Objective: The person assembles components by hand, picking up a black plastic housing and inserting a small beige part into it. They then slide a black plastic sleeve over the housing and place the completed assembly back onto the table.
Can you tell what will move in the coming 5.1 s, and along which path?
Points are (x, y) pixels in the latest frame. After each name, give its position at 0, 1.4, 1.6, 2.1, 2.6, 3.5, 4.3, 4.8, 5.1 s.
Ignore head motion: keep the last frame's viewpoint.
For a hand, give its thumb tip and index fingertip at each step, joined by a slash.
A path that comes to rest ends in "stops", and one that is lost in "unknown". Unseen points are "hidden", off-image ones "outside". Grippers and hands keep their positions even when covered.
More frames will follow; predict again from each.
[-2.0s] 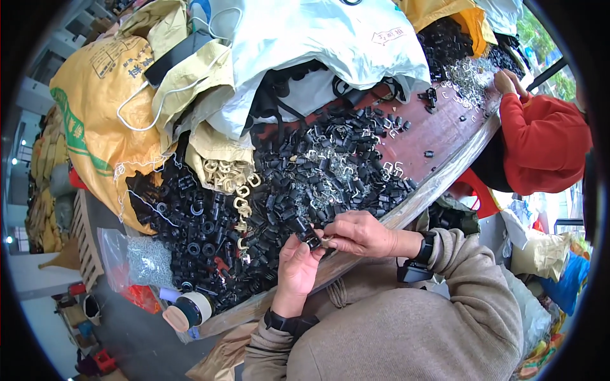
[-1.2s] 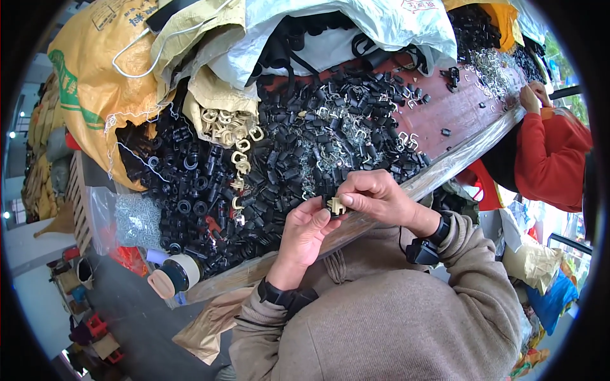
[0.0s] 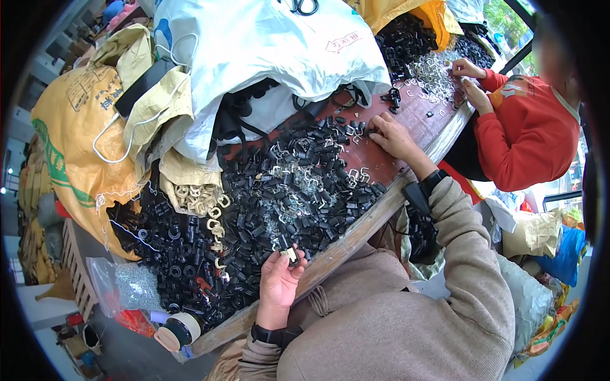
black plastic housing: (290, 255) (300, 262) (298, 257) (308, 259) (294, 254) (258, 259) (299, 265) (304, 265) (307, 263)
small beige plastic part: (289, 254) (303, 266) (301, 262) (310, 260) (295, 255) (258, 261) (298, 265) (304, 265) (307, 263)
small black plastic clip: (372, 130) (298, 255) (296, 250) hidden hidden hidden hidden hidden hidden
black plastic sleeve: hidden hidden hidden hidden (321, 108) (304, 183) (318, 257) (325, 253) (328, 255)
left hand: (283, 257)/(291, 246) (298, 265)/(303, 254) (295, 263)/(300, 255) (300, 260)/(308, 255) (288, 259)/(299, 250) (252, 260)/(255, 249) (300, 271)/(300, 260) (306, 269)/(308, 260) (308, 265)/(310, 256)
right hand: (374, 136)/(373, 127) (306, 264)/(293, 251) (301, 260)/(292, 240) (312, 272)/(303, 251) (326, 124)/(329, 115) (308, 202)/(296, 177) (324, 276)/(314, 253) (327, 271)/(317, 249) (329, 272)/(320, 251)

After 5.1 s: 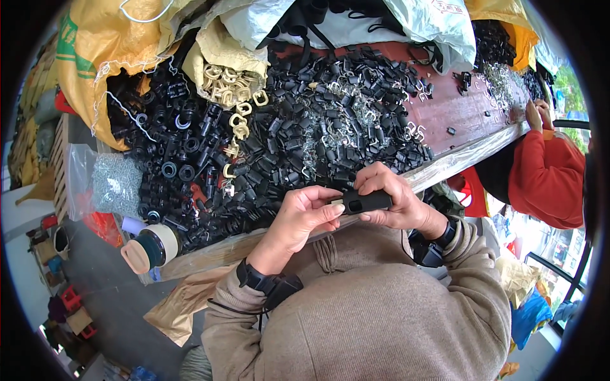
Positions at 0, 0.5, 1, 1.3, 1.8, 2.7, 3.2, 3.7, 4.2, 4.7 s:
black plastic sleeve: (367, 201) (354, 193) (361, 217) (369, 213) (446, 212) hidden hidden hidden hidden hidden
left hand: (339, 206)/(341, 195) (332, 193)/(333, 183) (345, 213)/(341, 179) (344, 216)/(345, 181) (317, 205)/(314, 178) (359, 187)/(360, 161) (301, 133)/(291, 106) (344, 167)/(345, 126) (319, 110)/(313, 75) (300, 144)/(305, 117)
right hand: (363, 220)/(363, 193) (352, 210)/(354, 170) (364, 250)/(330, 206) (363, 226)/(350, 201) (438, 215)/(443, 198) (365, 180)/(369, 153) (330, 115)/(326, 79) (350, 164)/(332, 120) (350, 109)/(344, 75) (370, 122)/(366, 100)

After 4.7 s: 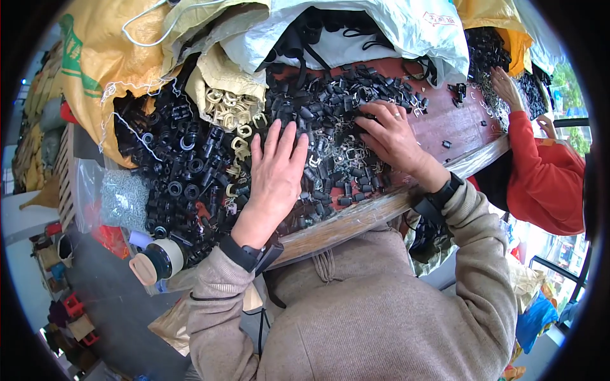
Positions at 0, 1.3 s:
pile of black clips and metal springs: (329, 138) (316, 136)
left hand: (298, 163)/(301, 137) (222, 203)/(209, 186)
right hand: (365, 139)/(360, 118) (362, 164)/(365, 162)

